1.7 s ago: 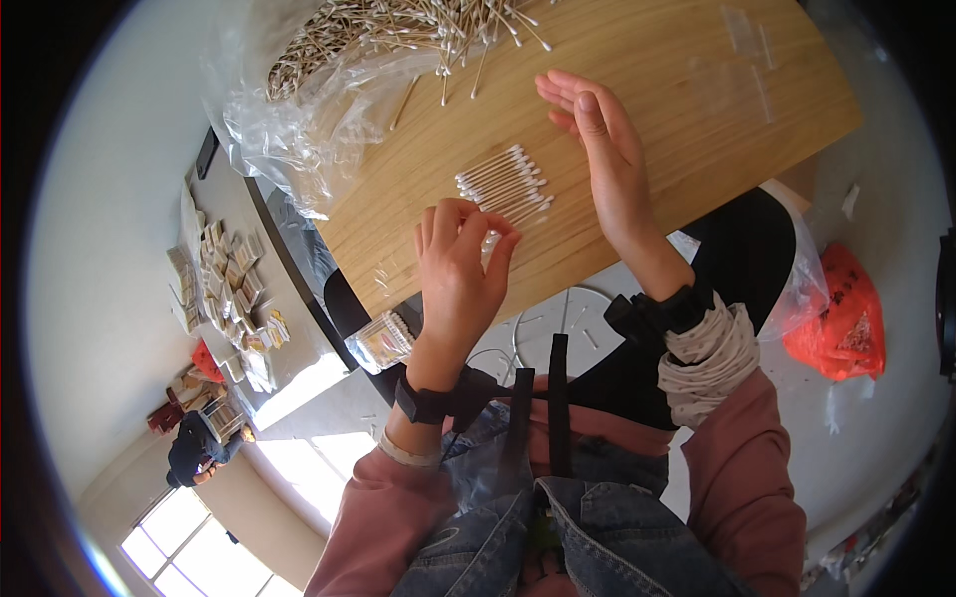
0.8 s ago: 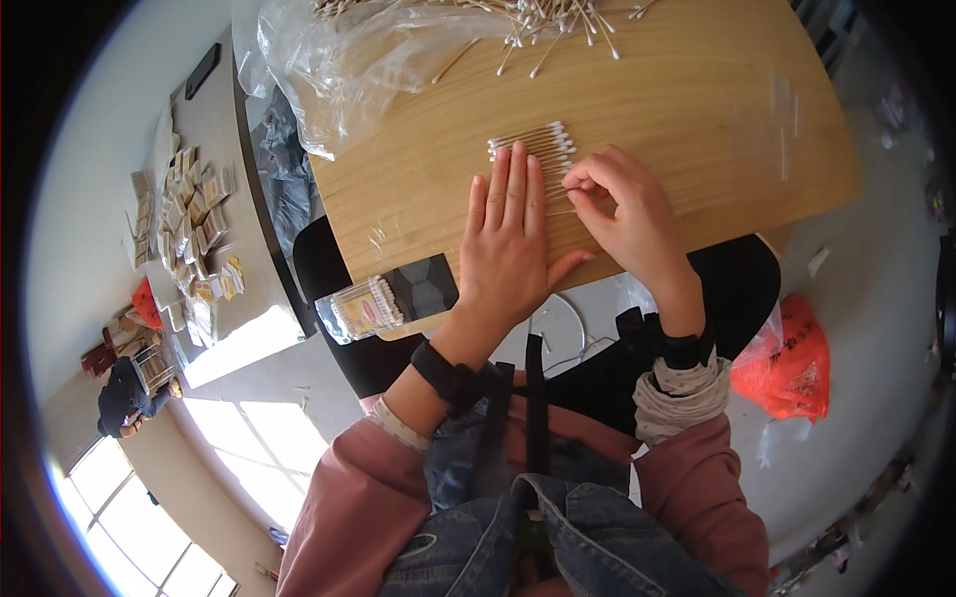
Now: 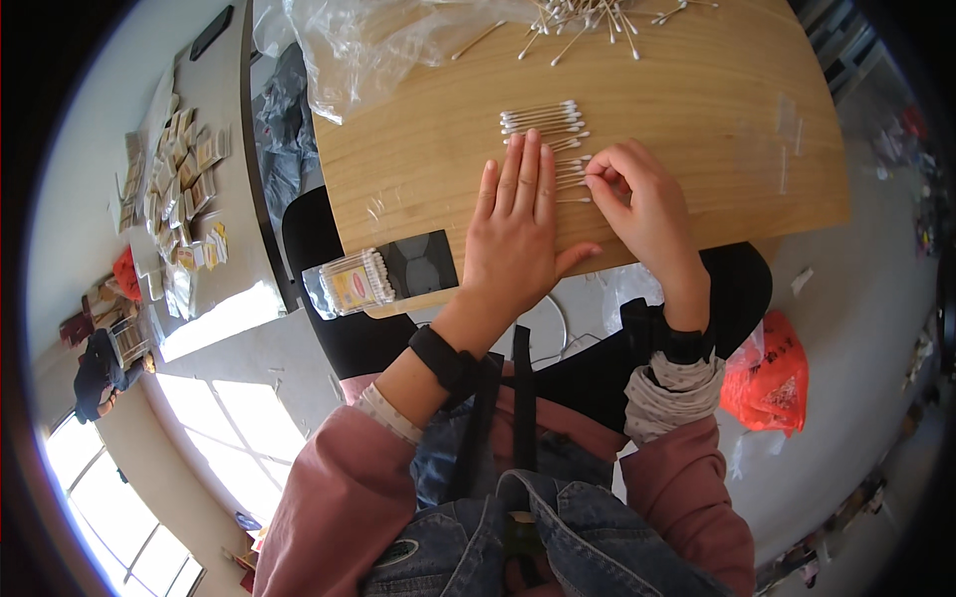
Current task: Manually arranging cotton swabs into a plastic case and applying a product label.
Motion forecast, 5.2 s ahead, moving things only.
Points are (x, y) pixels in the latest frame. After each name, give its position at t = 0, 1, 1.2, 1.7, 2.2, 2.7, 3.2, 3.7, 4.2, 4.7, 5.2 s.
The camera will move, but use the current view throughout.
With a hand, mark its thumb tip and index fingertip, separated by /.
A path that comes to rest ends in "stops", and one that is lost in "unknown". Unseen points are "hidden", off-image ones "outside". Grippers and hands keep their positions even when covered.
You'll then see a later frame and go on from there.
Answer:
row of cotton swabs: hidden (542, 140) (543, 139) (546, 137) (546, 136) (548, 136) (536, 117) (536, 117) (536, 117) (551, 151) (548, 154)
right hand: (594, 175)/(598, 169) (583, 171)/(578, 164) (591, 175)/(582, 167) (603, 184)/(584, 165) (602, 179)/(585, 165) (671, 274)/(661, 261) (615, 225)/(620, 181) (627, 89)/(597, 55) (680, 112)/(619, 74) (627, 127)/(631, 94) (614, 156)/(614, 135)

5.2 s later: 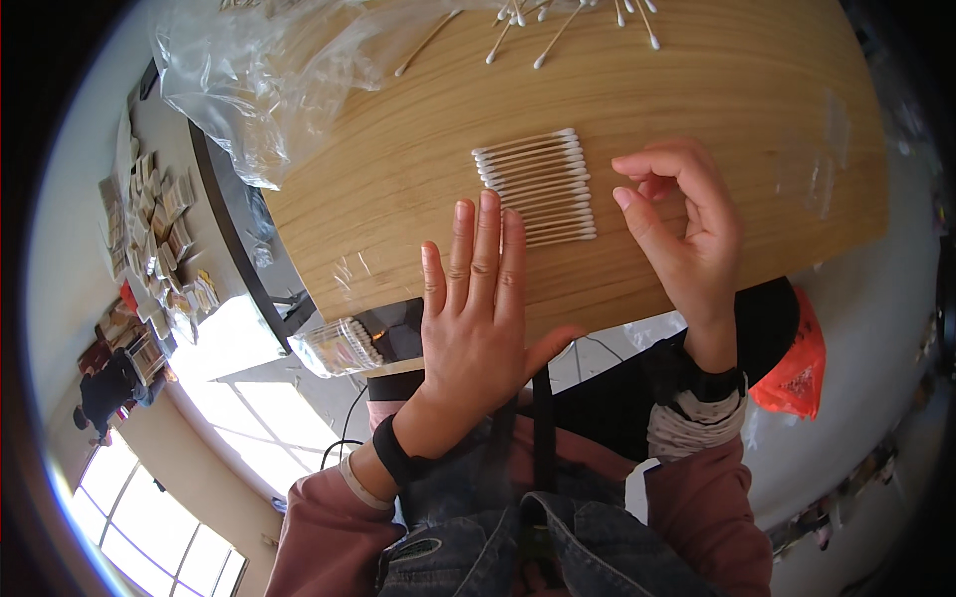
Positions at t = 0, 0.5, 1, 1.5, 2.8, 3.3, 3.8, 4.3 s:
left hand: (576, 327)/(499, 211) (589, 333)/(530, 235) (595, 331)/(532, 234) (567, 292)/(482, 195) (566, 235)/(553, 152) (589, 280)/(523, 148) (588, 271)/(520, 153) (591, 269)/(521, 148)
right hand: (622, 190)/(622, 169) (599, 222)/(603, 213) (605, 225)/(613, 222) (836, 361)/(842, 358) (691, 249)/(696, 237) (823, 292)/(834, 270) (625, 212)/(609, 224) (624, 209)/(609, 216)

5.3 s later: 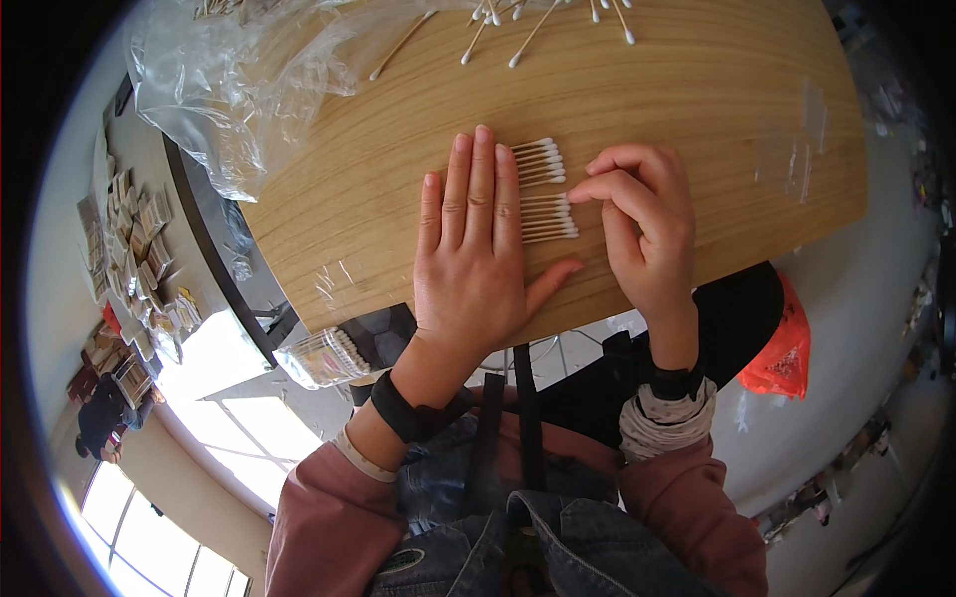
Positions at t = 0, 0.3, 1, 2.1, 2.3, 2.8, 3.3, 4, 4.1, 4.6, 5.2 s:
row of cotton swabs: (533, 194) (533, 193) (534, 199) (525, 237) (510, 239) (466, 267) (490, 254) (515, 246) (523, 244) (512, 249) (490, 264)
single cotton swab: hidden hidden (527, 154) (571, 125) stops
single cotton swab: hidden hidden (526, 146) (571, 120) stops
right hand: (607, 197)/(581, 188) (606, 191)/(577, 177) (595, 181)/(571, 162) (602, 134)/(619, 94) (509, 162)/(512, 96) (470, 223)/(441, 167) (558, 220)/(541, 161) (513, 287)/(493, 265) (500, 285)/(477, 266) (464, 298)/(445, 282) (810, 351)/(816, 334)

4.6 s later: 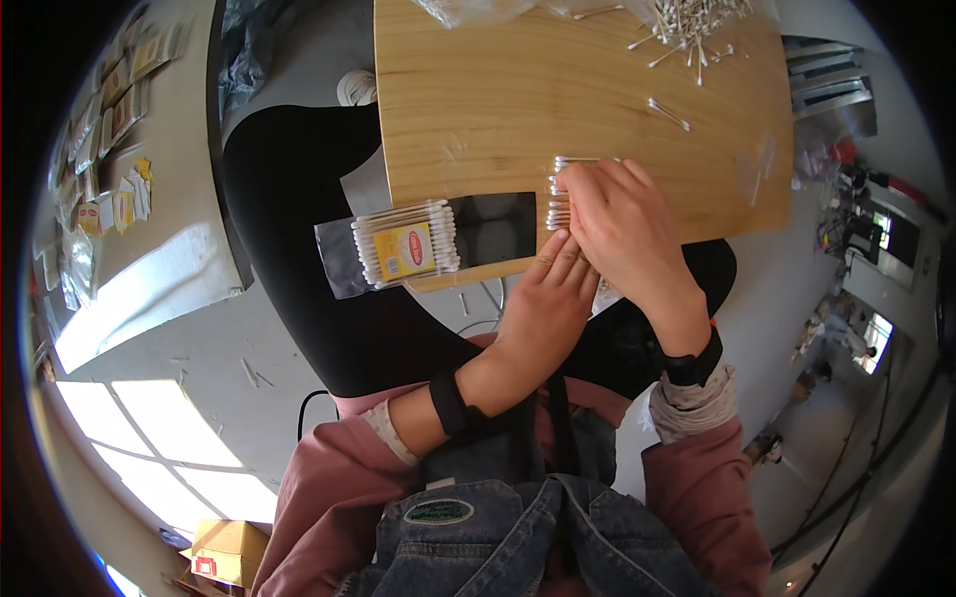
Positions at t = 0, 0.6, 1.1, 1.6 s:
single cotton swab: (669, 115) (669, 115) (665, 116) (584, 163)
right hand: (574, 206)/(573, 184) (761, 299)/(764, 287) (678, 129)/(678, 125) (614, 169)/(601, 165)

